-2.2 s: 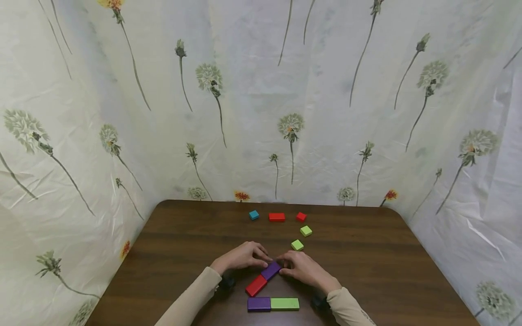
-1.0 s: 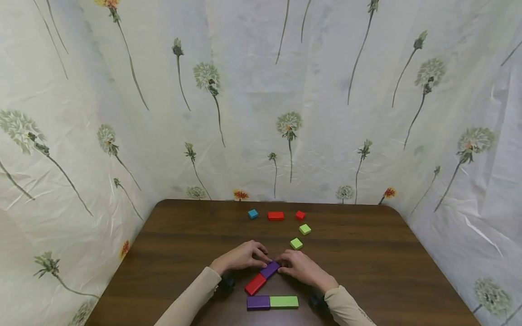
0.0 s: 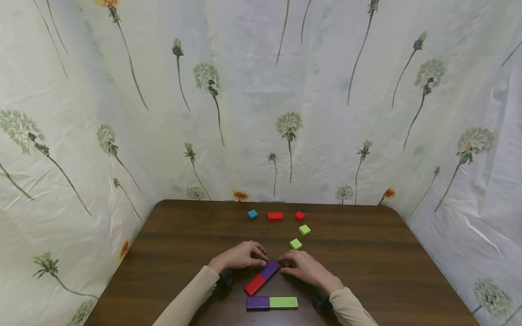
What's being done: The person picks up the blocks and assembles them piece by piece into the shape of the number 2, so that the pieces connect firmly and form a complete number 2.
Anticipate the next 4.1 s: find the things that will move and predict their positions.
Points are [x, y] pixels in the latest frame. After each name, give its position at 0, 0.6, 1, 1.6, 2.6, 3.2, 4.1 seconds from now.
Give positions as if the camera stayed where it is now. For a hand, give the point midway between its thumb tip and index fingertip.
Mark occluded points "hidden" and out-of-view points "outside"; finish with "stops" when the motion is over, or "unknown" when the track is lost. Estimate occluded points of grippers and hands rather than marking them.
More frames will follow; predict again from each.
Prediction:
left hand: [277, 258] [276, 254] [279, 251] [285, 246] [290, 242] [298, 237] [302, 234]
right hand: [288, 262] [301, 256] [307, 253] [312, 250] [316, 246] [318, 241] [319, 238]

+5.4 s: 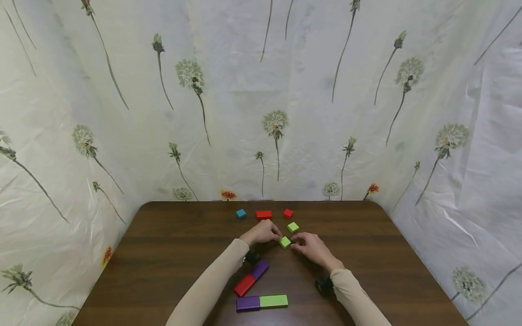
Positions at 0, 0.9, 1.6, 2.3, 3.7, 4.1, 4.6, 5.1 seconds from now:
small lime green square block: [285, 242] [284, 244] [283, 243] [278, 247] [272, 253] stops
left hand: [291, 236] [290, 237] [289, 237] [284, 241] [277, 245] stops
right hand: [299, 240] [296, 241] [296, 242] [291, 245] [285, 249] stops

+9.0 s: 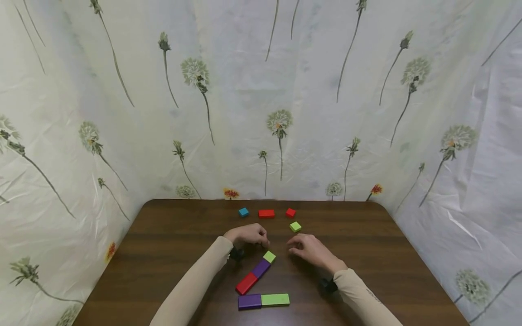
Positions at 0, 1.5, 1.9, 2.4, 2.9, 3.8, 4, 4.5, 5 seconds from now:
left hand: [275, 240] [290, 222] [293, 220] [293, 216] [294, 217] [300, 221] [300, 221] [300, 224] [300, 226]
right hand: [297, 245] [316, 225] [317, 222] [319, 218] [319, 220] [311, 225] [309, 226] stops

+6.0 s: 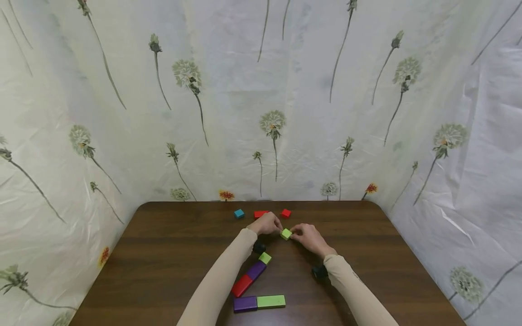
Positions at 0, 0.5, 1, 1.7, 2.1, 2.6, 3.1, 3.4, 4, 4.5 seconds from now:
small lime green square block: [286, 234] [283, 237] [280, 239] [276, 244] [274, 246] [271, 248] [270, 249] stops
left hand: [291, 229] [288, 232] [285, 234] [281, 239] [278, 241] [278, 241] [277, 242] [276, 243] [273, 244] [272, 244]
right hand: [298, 232] [296, 235] [294, 237] [289, 241] [287, 244] [284, 245] [281, 249] stops

